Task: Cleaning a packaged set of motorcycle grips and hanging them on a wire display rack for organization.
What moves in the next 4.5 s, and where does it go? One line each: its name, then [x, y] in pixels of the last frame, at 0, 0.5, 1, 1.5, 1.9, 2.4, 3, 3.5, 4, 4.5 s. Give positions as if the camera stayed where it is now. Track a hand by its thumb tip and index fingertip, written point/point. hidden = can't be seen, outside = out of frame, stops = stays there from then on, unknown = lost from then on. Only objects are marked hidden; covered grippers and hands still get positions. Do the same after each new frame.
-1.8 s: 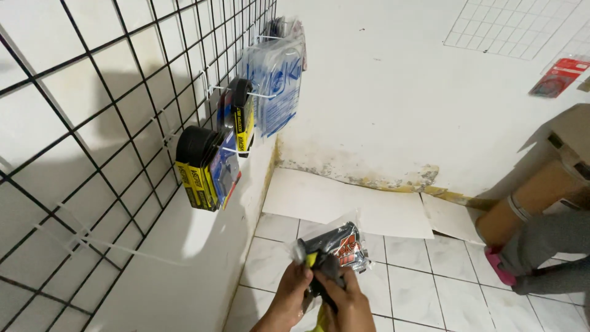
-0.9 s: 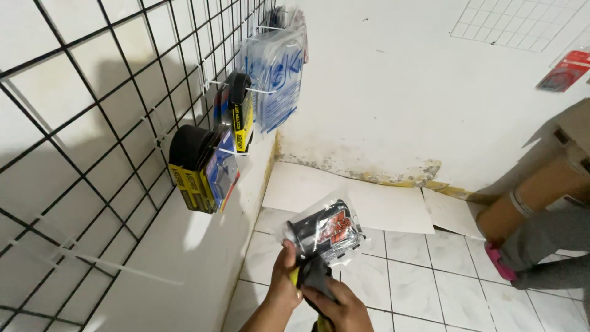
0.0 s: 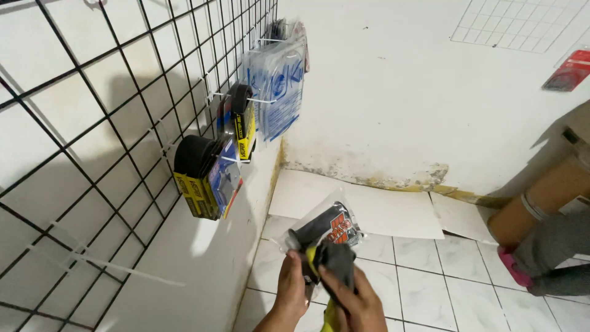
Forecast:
black motorcycle grips in clear plastic bag: [322, 235] [313, 236] [328, 249] [326, 252] [328, 252] [324, 250] [324, 248] [325, 248] [323, 245] [329, 245]
yellow and gray cleaning cloth: [334, 272] [336, 282] [378, 280] [352, 267] [349, 274] [341, 286] [340, 289] [340, 289] [339, 311] [329, 272]
left hand: [289, 254]/[310, 251] [268, 248]/[299, 232] [285, 255]/[319, 246] [284, 257]/[314, 253] [284, 256]/[315, 251] [277, 255]/[309, 250] [274, 252]/[309, 251] [275, 252]/[310, 247] [279, 252]/[305, 241] [289, 253]/[318, 245]
right hand: [335, 301]/[318, 274] [338, 317]/[327, 297] [388, 304]/[371, 257] [354, 301]/[340, 268] [348, 308]/[336, 283] [351, 322]/[330, 296] [352, 323]/[331, 302] [354, 327]/[332, 303] outside/[336, 325] [339, 311]/[316, 279]

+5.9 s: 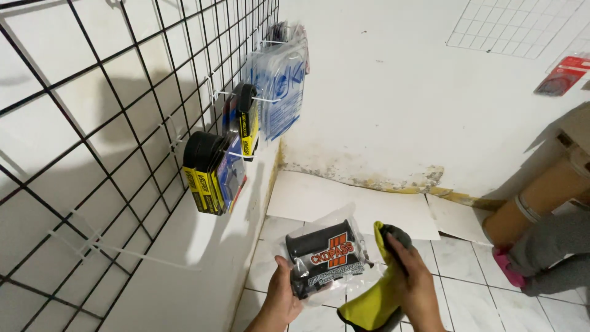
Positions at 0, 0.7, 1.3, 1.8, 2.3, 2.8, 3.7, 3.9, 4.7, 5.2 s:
black motorcycle grips in clear plastic bag: [324, 256] [332, 274] [353, 250] [332, 250] [325, 254] [322, 246] [317, 239] [318, 245] [315, 241] [314, 242]
yellow and gray cleaning cloth: [380, 284] [389, 308] [389, 298] [341, 267] [354, 271] [322, 282] [375, 285] [340, 279] [303, 281] [302, 283]
left hand: [275, 258]/[314, 251] [294, 252]/[321, 264] [308, 249]/[323, 250] [310, 243]/[338, 247] [308, 239]/[337, 245] [297, 236]/[326, 225] [287, 231]/[320, 224] [291, 239]/[319, 244] [271, 246]/[316, 226] [269, 251]/[313, 228]
right hand: [392, 267]/[388, 238] [370, 283]/[366, 285] [372, 266]/[370, 261] [327, 296]/[325, 291] [353, 276]/[356, 240] [336, 324]/[318, 298] [388, 289]/[376, 249] [343, 270]/[350, 236] [298, 304]/[296, 284] [305, 306]/[298, 284]

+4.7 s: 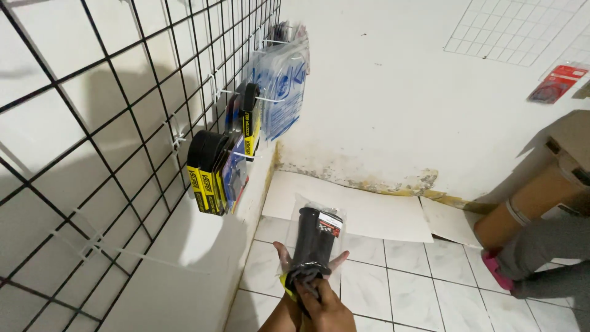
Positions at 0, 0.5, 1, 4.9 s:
yellow and gray cleaning cloth: [303, 280] [302, 282] [350, 288] [332, 271]
left hand: [271, 244]/[316, 225] [269, 249]/[313, 227] [268, 233]/[304, 216] unknown
right hand: [299, 303]/[297, 283] [305, 305]/[299, 283] [375, 319]/[348, 291] [319, 308]/[320, 278]

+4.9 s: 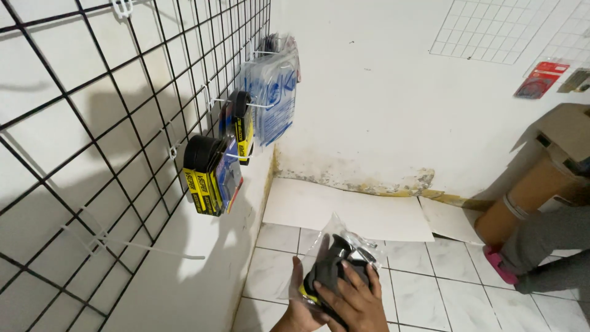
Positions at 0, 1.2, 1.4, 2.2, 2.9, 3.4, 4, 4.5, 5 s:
black motorcycle grips in clear plastic bag: hidden [322, 284] [322, 284] [312, 269] [323, 259] [322, 259] [318, 268] [312, 272] [324, 257]
yellow and gray cleaning cloth: [330, 277] [381, 285] [371, 281] [356, 281] [321, 257] [309, 295] [355, 259] [332, 260] [321, 260]
right hand: [319, 315]/[318, 285] [393, 299]/[383, 276] [371, 306]/[372, 277] [364, 296]/[353, 266] [304, 305]/[302, 263] outside/[291, 327] [371, 292]/[353, 240] [317, 276]/[311, 246] [308, 294]/[300, 263]

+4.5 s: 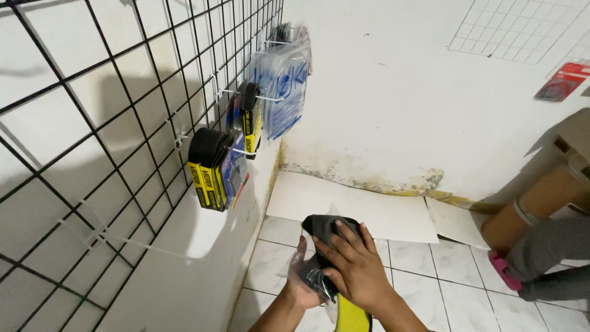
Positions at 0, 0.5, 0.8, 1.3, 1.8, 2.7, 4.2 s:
black motorcycle grips in clear plastic bag: [315, 265] [328, 251] [338, 248] [337, 253] [323, 248] [316, 243] [333, 266]
yellow and gray cleaning cloth: [336, 254] [325, 253] [315, 255] [297, 278] [350, 271] [353, 280] [385, 267]
left hand: [303, 238]/[335, 242] [298, 275]/[325, 278] [288, 268]/[314, 269] [294, 248]/[314, 248] [297, 228]/[332, 222] [282, 230]/[321, 221] [296, 241]/[341, 243]
right hand: [321, 269]/[316, 238] [311, 286]/[304, 255] [307, 295]/[298, 266] [293, 321]/[285, 299] [357, 281]/[352, 267] [357, 302]/[350, 287] [413, 248]/[395, 235]

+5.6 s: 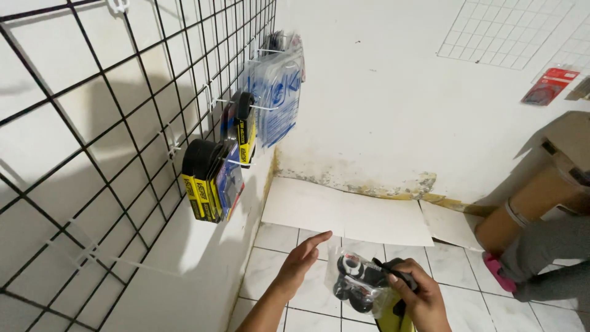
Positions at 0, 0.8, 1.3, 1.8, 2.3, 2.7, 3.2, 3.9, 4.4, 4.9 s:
black motorcycle grips in clear plastic bag: [358, 279] [360, 287] [354, 284] [333, 274] [335, 272] [335, 272] hidden hidden [334, 266] hidden
yellow and gray cleaning cloth: [395, 304] [394, 309] [388, 311] [402, 306] outside [359, 299] [351, 295] [353, 293] [375, 289] [349, 294]
left hand: [318, 251]/[330, 238] [332, 256]/[333, 255] [332, 256]/[334, 253] [326, 254]/[327, 250] [330, 253]/[331, 250] [342, 266]/[342, 261] [342, 272]/[348, 260] [342, 261]/[342, 261] [331, 247]/[330, 247] [337, 263]/[339, 259]
right hand: [390, 281]/[390, 280] [400, 281]/[398, 281] [398, 280]/[395, 280] [435, 292]/[428, 285] outside [368, 297]/[386, 256] [342, 290]/[348, 249] [352, 270]/[357, 261] [379, 270]/[375, 246] [346, 277]/[347, 251]

